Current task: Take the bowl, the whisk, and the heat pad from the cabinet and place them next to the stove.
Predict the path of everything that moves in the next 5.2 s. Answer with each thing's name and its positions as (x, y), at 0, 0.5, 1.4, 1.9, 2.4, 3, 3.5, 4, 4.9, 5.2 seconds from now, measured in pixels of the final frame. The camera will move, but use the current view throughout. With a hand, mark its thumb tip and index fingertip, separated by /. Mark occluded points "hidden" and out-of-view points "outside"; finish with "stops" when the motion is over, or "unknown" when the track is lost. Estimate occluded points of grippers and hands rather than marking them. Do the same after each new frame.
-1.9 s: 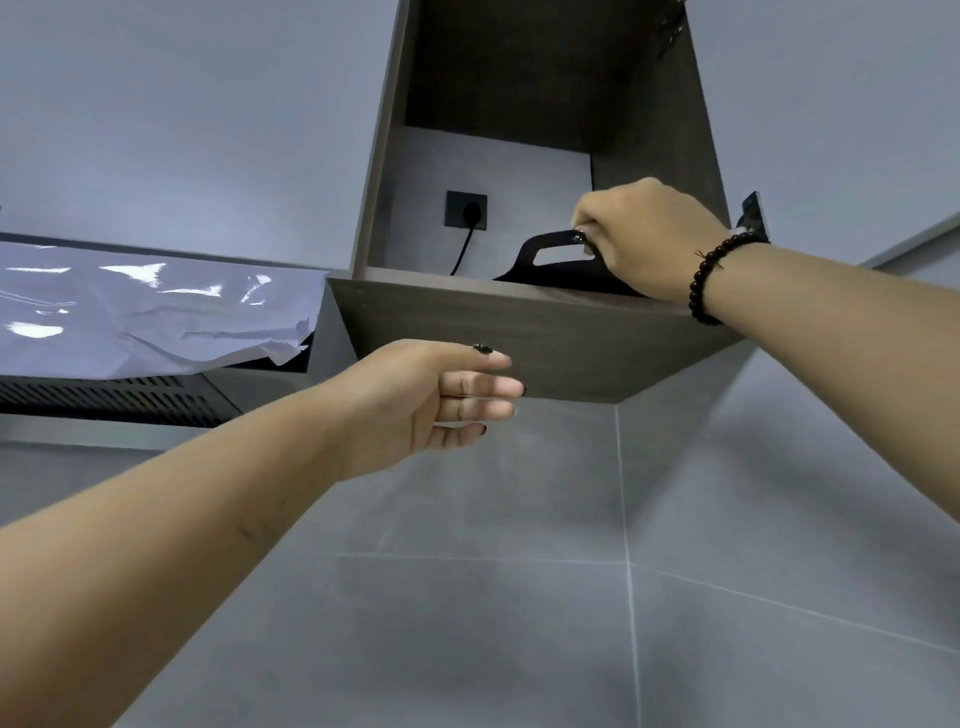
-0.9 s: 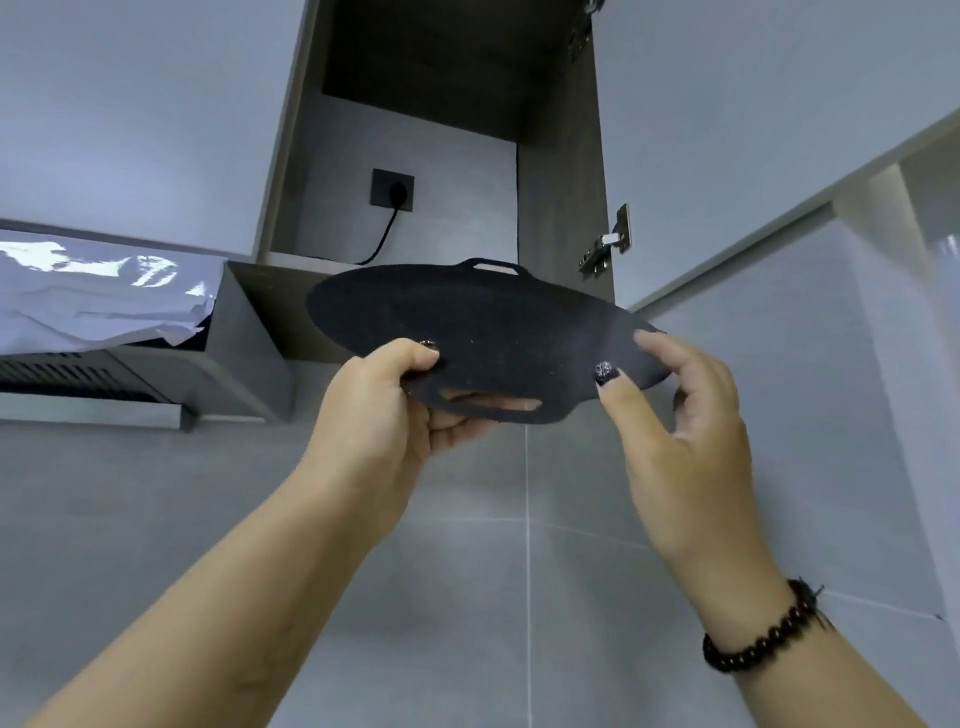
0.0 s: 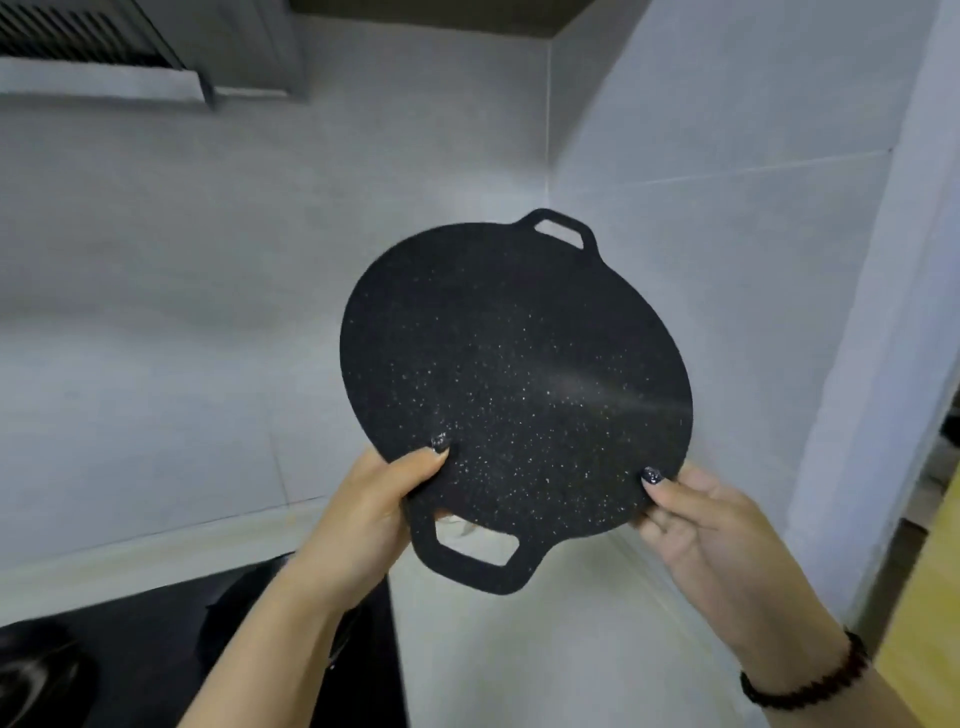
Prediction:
round black two-handled heat pad: (516, 383) (554, 636) (529, 643) (526, 642) (543, 636) hidden hidden hidden hidden hidden
left hand: (446, 452)/(480, 442) (497, 724)/(496, 682) (489, 714)/(475, 700) (460, 708)/(434, 704) (460, 532)/(458, 523) (519, 191)/(528, 217) outside outside outside outside
right hand: (641, 476)/(620, 448) outside/(639, 724) (597, 709)/(590, 701) (598, 695)/(600, 711) (551, 494)/(541, 495) (674, 134)/(657, 137) outside outside outside outside

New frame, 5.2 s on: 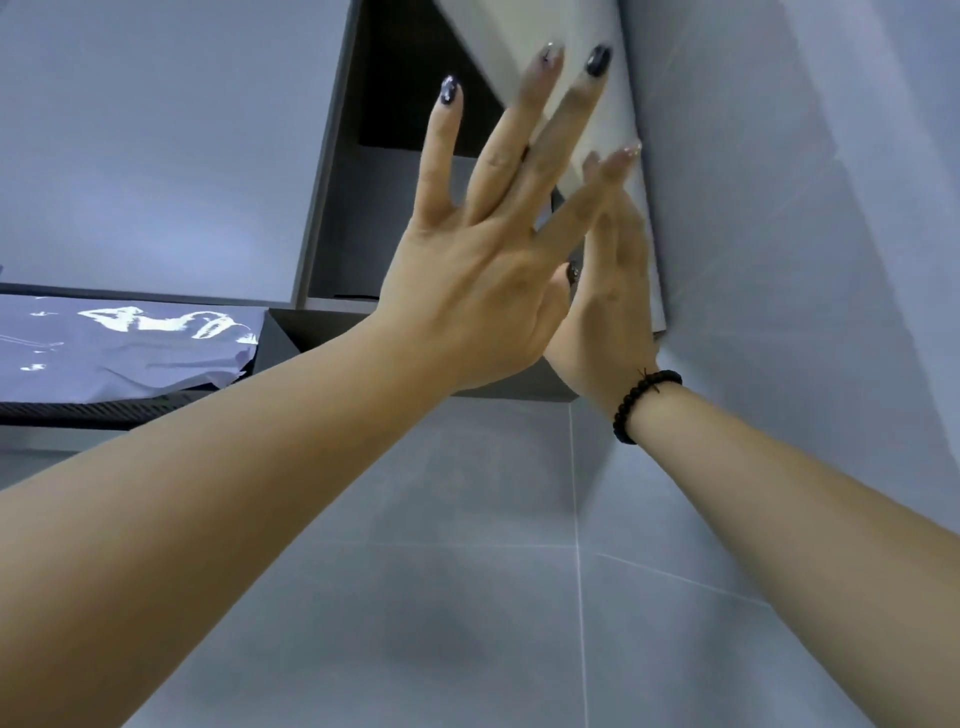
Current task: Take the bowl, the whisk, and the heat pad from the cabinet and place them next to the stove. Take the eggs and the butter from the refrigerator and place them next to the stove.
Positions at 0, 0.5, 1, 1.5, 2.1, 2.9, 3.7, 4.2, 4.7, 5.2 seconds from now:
light gray cabinet door: (562, 98) (446, 164) (447, 212) (447, 219) (497, 262) (497, 262) hidden hidden hidden hidden
left hand: (556, 253)/(611, 140) (403, 325)/(422, 220) (390, 363)/(407, 264) (388, 379)/(407, 287) (296, 350)/(318, 282) unknown
right hand: (557, 273)/(601, 169) (506, 354)/(488, 257) (510, 371)/(470, 282) (510, 381)/(470, 303) (435, 357)/(414, 321) outside unknown

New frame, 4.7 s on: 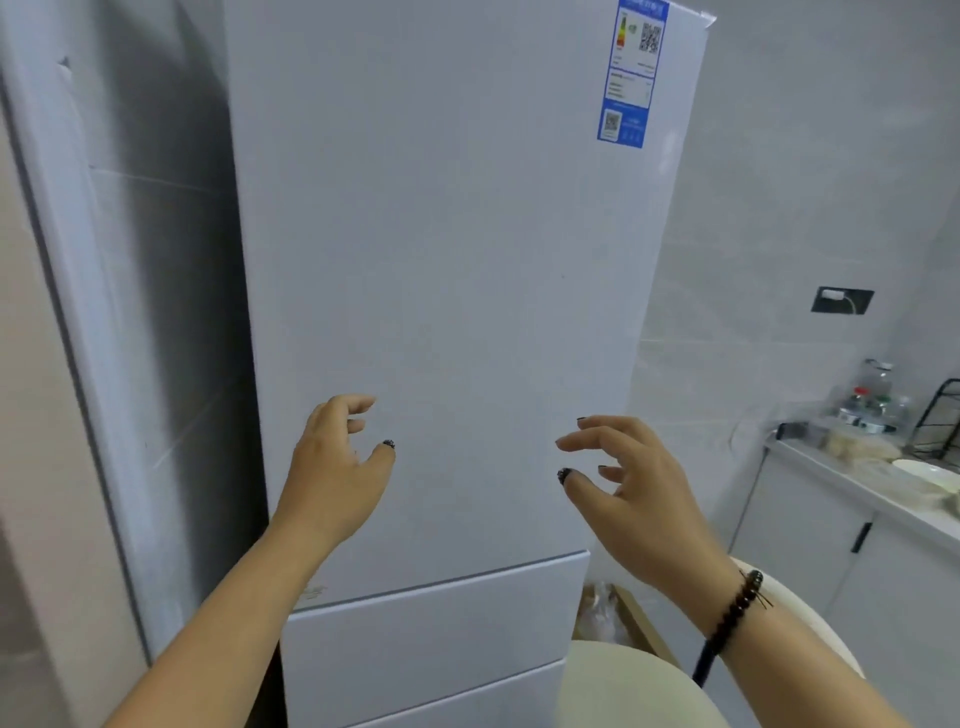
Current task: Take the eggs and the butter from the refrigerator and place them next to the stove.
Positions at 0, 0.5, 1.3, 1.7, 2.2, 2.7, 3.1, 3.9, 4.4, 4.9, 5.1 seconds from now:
white refrigerator door: (450, 293) (450, 293) (460, 286) (462, 321) (528, 376) (660, 445) (833, 426) (866, 370) (849, 361) (828, 353) (828, 353)
left hand: (385, 437)/(373, 395) (298, 422)/(256, 382) (304, 447)/(267, 415) (268, 482)/(278, 460) (335, 543)/(373, 538) (538, 645)/(583, 648) (624, 627)/(672, 622) (688, 505)/(724, 493) (713, 475)/(738, 471) (747, 307)/(780, 290) (819, 225)/(844, 202)
right hand: (561, 467)/(550, 443) (429, 435)/(420, 416) (435, 469)/(427, 444) (446, 503)/(436, 471) (496, 624)/(494, 525) outside/(773, 598) outside (936, 639)/(883, 604) (924, 574)/(905, 553) (941, 419)/(933, 399) outside

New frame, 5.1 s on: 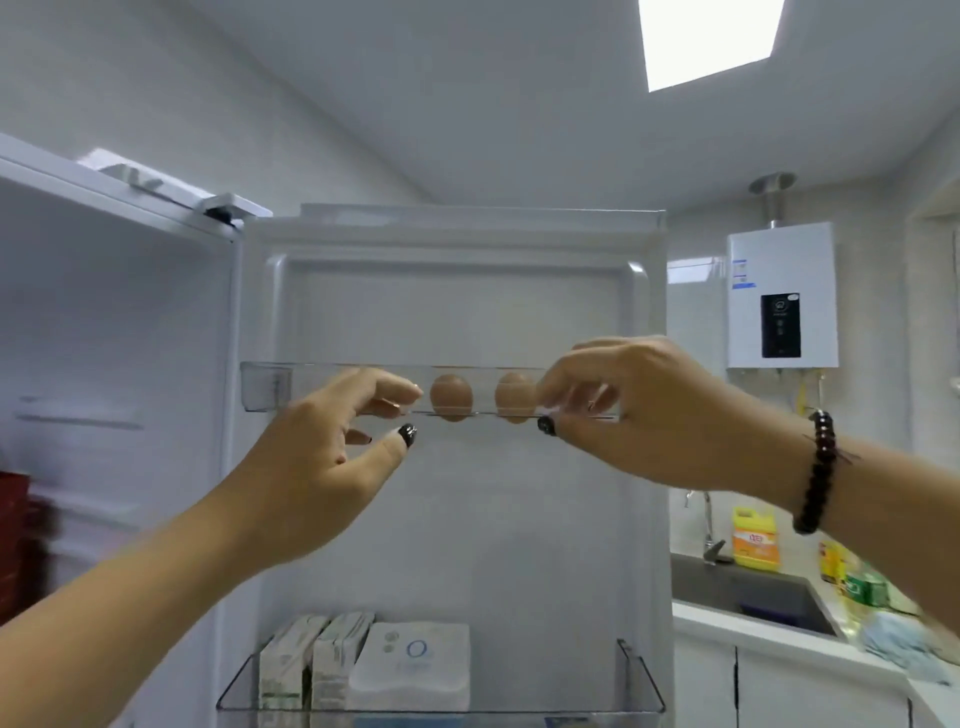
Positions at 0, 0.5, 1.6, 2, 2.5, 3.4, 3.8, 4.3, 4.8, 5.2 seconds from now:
brown egg: (451, 396) (451, 396) (448, 354) (536, 315) outside hidden hidden hidden hidden hidden
brown egg: (516, 396) (516, 396) (515, 349) (627, 303) outside hidden hidden hidden hidden hidden
left hand: (414, 424)/(428, 402) (473, 364)/(481, 350) (459, 360)/(474, 342) (552, 327)/(550, 269) outside/(946, 483) unknown
right hand: (547, 419)/(535, 412) (487, 374)/(494, 359) (510, 353)/(510, 330) (602, 307)/(625, 268) outside unknown

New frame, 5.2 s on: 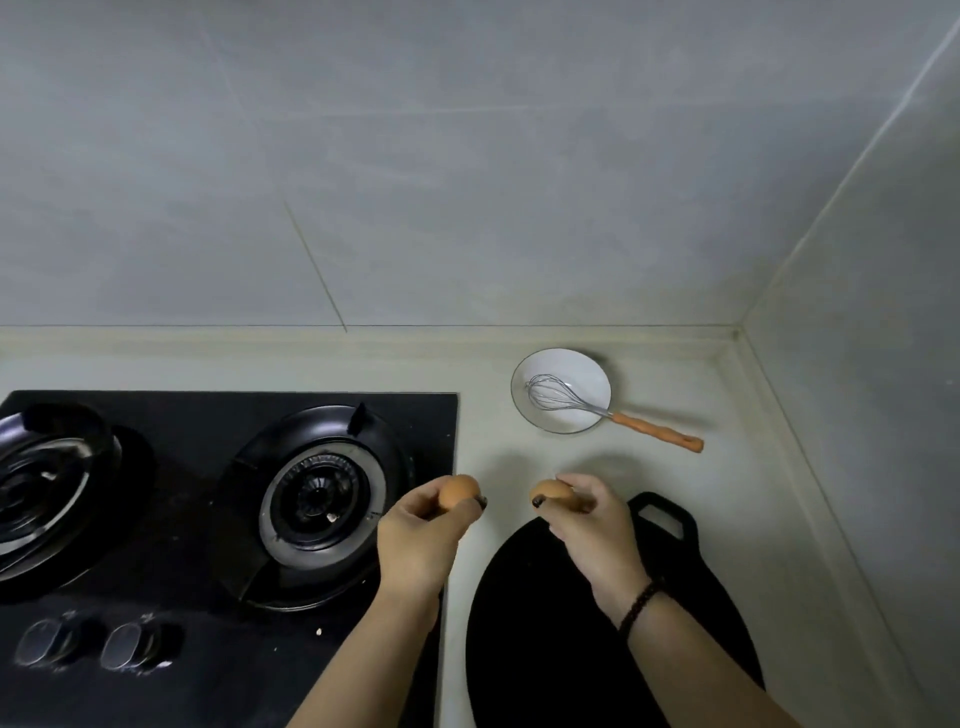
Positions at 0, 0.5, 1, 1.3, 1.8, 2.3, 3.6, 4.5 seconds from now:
brown egg: (459, 495) (483, 495) (492, 489) (494, 489) (488, 487) (488, 487) hidden hidden
brown egg: (554, 497) (544, 481) (544, 480) (548, 479) (545, 484) (545, 484) hidden hidden
left hand: (479, 510)/(471, 490) (507, 498)/(480, 476) (512, 496)/(490, 466) (515, 495)/(490, 466) (451, 502)/(454, 481) (220, 701)/(238, 660) unknown
right hand: (535, 506)/(551, 481) (532, 497)/(536, 468) (531, 492)/(536, 464) (536, 491)/(543, 464) (545, 487)/(539, 470) (369, 602)/(342, 591) unknown

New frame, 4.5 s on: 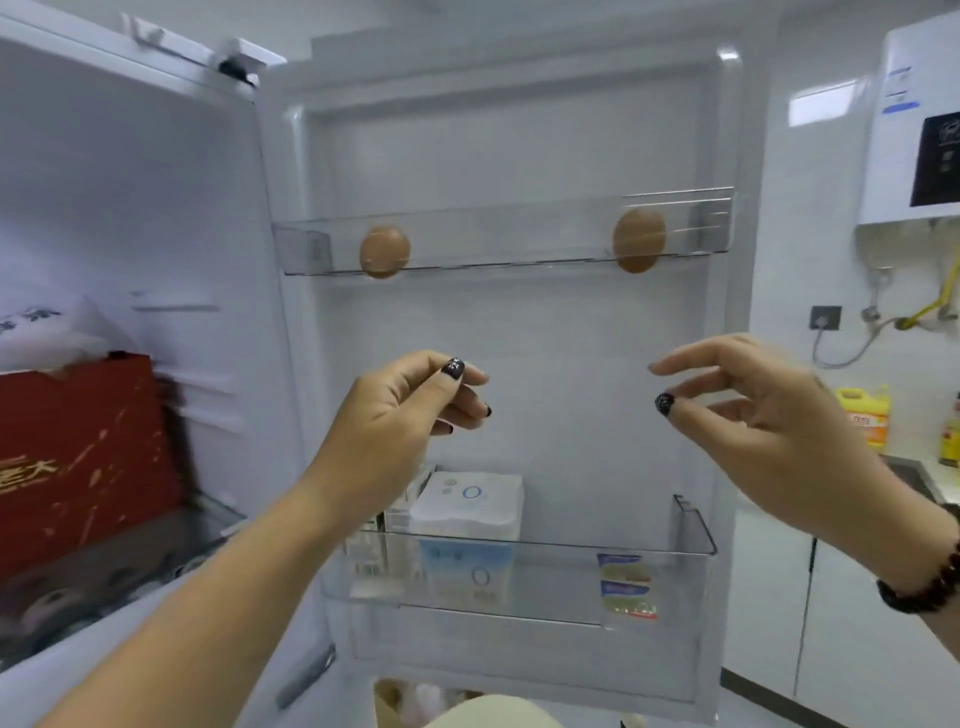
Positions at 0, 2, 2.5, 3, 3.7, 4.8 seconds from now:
brown egg: (384, 251) (386, 234) (469, 78) outside hidden hidden
brown egg: (639, 239) hidden (689, 98) outside hidden hidden
left hand: (445, 372)/(480, 387) (390, 232)/(406, 234) (473, 77)/(470, 50) outside unknown

